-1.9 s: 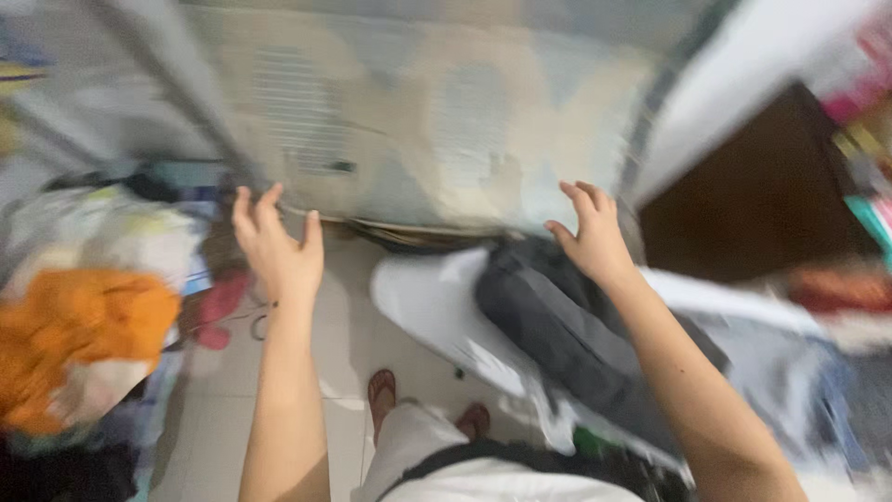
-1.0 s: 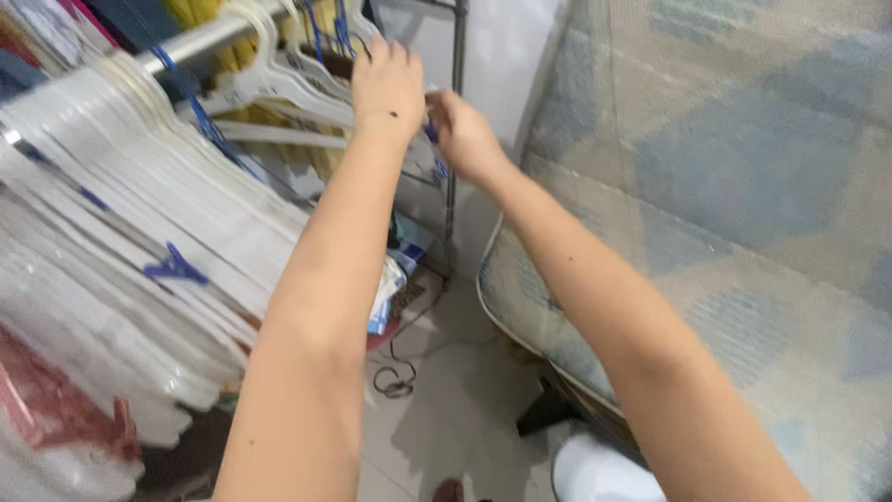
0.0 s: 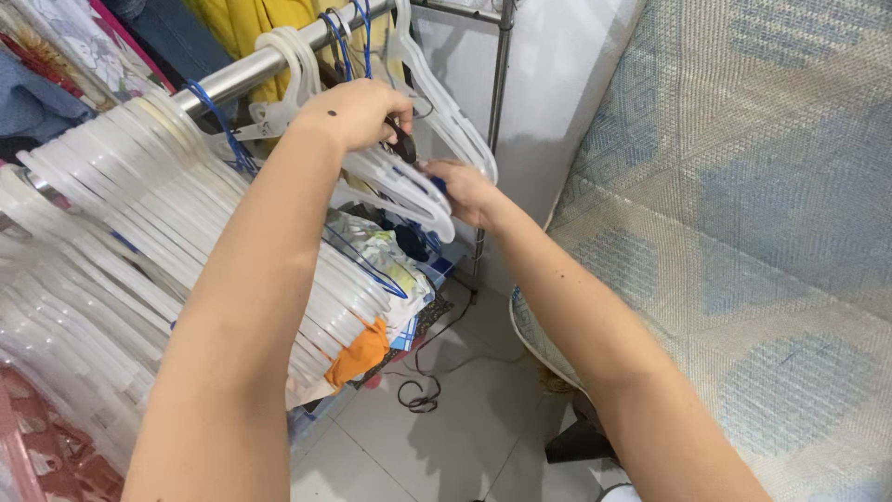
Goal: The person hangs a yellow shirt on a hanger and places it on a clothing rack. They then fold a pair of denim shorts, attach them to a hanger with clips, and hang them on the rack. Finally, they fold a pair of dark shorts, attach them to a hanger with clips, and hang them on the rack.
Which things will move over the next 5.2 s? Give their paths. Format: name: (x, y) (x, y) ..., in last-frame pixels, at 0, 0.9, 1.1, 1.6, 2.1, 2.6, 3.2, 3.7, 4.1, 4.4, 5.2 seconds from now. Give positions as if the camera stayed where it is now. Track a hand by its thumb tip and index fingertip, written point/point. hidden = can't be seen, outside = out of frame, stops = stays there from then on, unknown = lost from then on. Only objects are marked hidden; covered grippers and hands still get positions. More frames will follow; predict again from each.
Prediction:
metal hanger with blue clips: hidden (425, 112) (427, 97) (424, 105) (498, 132) (506, 127) (513, 154) (541, 172) (645, 243) (752, 314) outside
dark brown wooden hanger: (399, 139) (395, 149) (389, 148) (391, 149) (390, 142) (387, 134) (383, 122) (383, 122) (383, 122) hidden hidden
white plastic hanger: (439, 98) (439, 98) (439, 98) (439, 98) (439, 98) (439, 98) (503, 104) (534, 108) (537, 82) hidden hidden
left hand: (390, 140)/(402, 127) (379, 151)/(393, 131) (379, 155)/(387, 134) (377, 146)/(391, 133) (374, 125)/(393, 120) (429, 103)/(449, 96) (518, 125)/(519, 105) (557, 54)/(546, 31) (539, 68)/(542, 53) (697, 198)/(666, 217) outside
right hand: (423, 164)/(411, 169) (449, 120)/(445, 109) (468, 124)/(466, 116) (468, 129)/(465, 125) (543, 169)/(539, 160) (555, 177)/(552, 167) (548, 192)/(551, 183) (591, 236)/(589, 220) (687, 318)/(692, 304) (817, 409)/(830, 405) outside

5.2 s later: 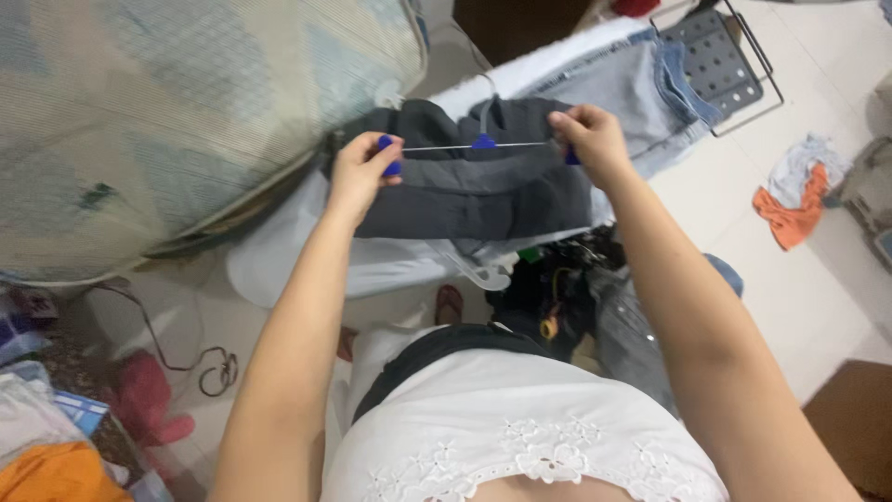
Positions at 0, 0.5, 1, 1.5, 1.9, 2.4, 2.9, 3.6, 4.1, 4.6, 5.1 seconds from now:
metal hanger with blue clips: (484, 144) (463, 171) (489, 155) (490, 138) (485, 139) (496, 135) (480, 140) (462, 162) (477, 137) (476, 125) (467, 134)
dark gray shorts: (467, 179) (467, 179) (481, 178) (481, 176) (476, 170) (490, 152) (463, 169) stops
left hand: (396, 148)/(398, 146) (399, 192)/(382, 167) (385, 175)/(372, 173) (397, 177)/(394, 166) (402, 166)/(401, 154) (416, 145)/(389, 103) (548, 151)/(545, 126) (547, 172)/(537, 168) (558, 144)/(552, 124) (560, 129)/(550, 111) (556, 143)/(549, 124)
right hand: (555, 118)/(560, 126) (454, 166)/(449, 154) (402, 161)/(402, 149) (414, 131)/(413, 119) (423, 130)/(423, 119) (421, 132)/(422, 102) (583, 131)/(589, 124) (570, 156)/(571, 143) (567, 160)/(568, 154) (565, 157)/(574, 150) (553, 168)/(579, 140)

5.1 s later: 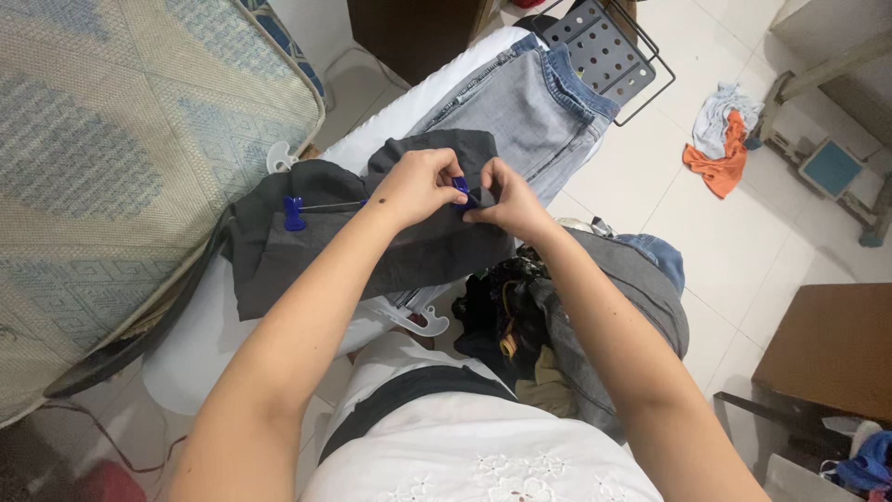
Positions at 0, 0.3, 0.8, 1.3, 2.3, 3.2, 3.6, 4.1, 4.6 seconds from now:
metal hanger with blue clips: (367, 204) (372, 205) (383, 191) (394, 194) (396, 192) (82, 126) outside outside hidden
dark gray shorts: (369, 230) (367, 234) (381, 225) (386, 230) (373, 223) (142, 227) outside outside outside
left hand: (463, 200)/(453, 180) (437, 195)/(421, 142) (298, 209)/(273, 200) (310, 202)/(297, 185) (363, 170)/(354, 166) outside outside unknown
right hand: (468, 218)/(489, 187) (454, 204)/(468, 151) (419, 195)/(427, 189) (395, 188)/(405, 200) (386, 190)/(393, 181) (203, 98)/(176, 89) outside outside unknown

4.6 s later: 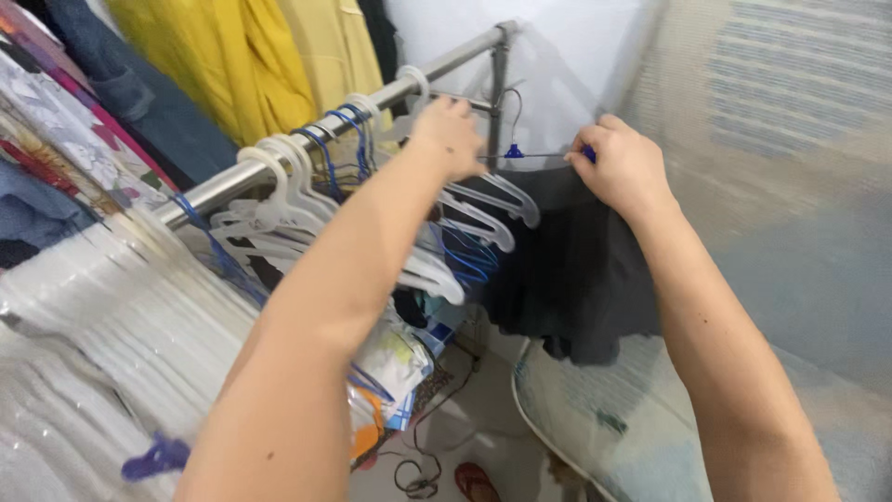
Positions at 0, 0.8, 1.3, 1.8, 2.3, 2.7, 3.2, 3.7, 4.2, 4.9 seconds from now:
metal hanger with blue clips: (513, 152) (334, 84) (290, 40) outside hidden hidden hidden hidden hidden hidden
dark gray shorts: (564, 265) (335, 86) (322, 8) outside outside (263, 23) (249, 17) (227, 43) (233, 36) (236, 17)
white plastic hanger: (467, 167) (401, 150) stops
left hand: (478, 177)/(467, 149) (268, 26)/(256, 26) (243, 63)/(236, 58) (224, 51)/(215, 34) (175, 29)/(166, 8) (161, 29)/(155, 6) (171, 39)/(164, 19) (192, 41)/(181, 28) (211, 63)/(195, 58) (239, 65)/(249, 60)
right hand: (571, 159)/(581, 156) (387, 96)/(392, 87) (336, 47)/(336, 42) outside unknown

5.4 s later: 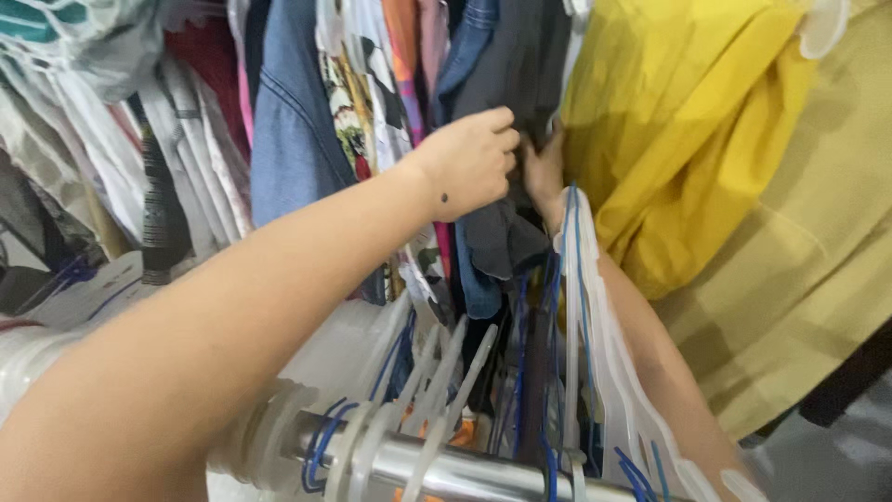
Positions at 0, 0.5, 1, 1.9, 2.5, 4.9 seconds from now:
dark gray shorts: (513, 139) (508, 137) (425, 224) (425, 224) (425, 224) hidden
left hand: (475, 191)/(466, 184) (494, 217)/(512, 212) (454, 131)/(529, 130) (213, 253)/(240, 228) outside unknown
right hand: (532, 129)/(545, 109) (552, 123)/(549, 109) (622, 156)/(588, 157) outside (72, 388)/(64, 353) unknown

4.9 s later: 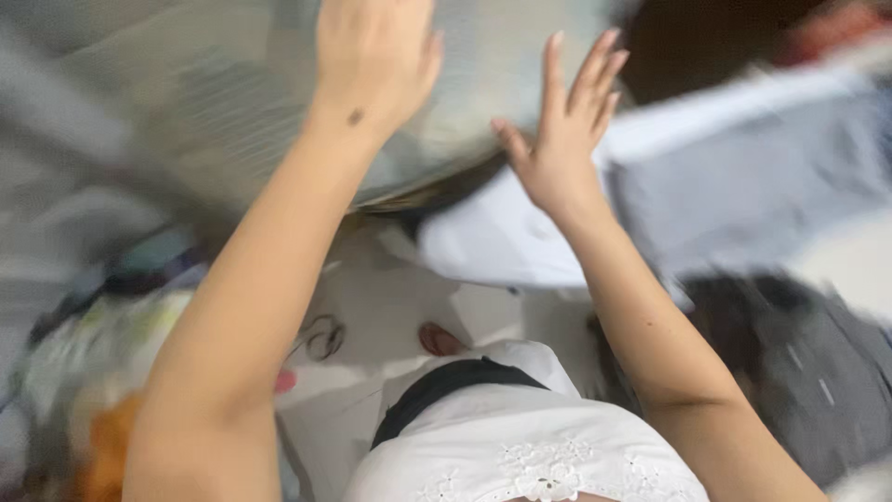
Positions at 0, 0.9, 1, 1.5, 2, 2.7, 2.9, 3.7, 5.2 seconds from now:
gray denim garment: (774, 363) (774, 363) (774, 363) (774, 363) (803, 415) outside outside outside outside
olive green garment: hidden (816, 437) (816, 437) (816, 437) (816, 437) outside outside (854, 455) outside
right hand: (494, 129)/(560, 41) (857, 469)/outside outside outside outside outside outside outside outside

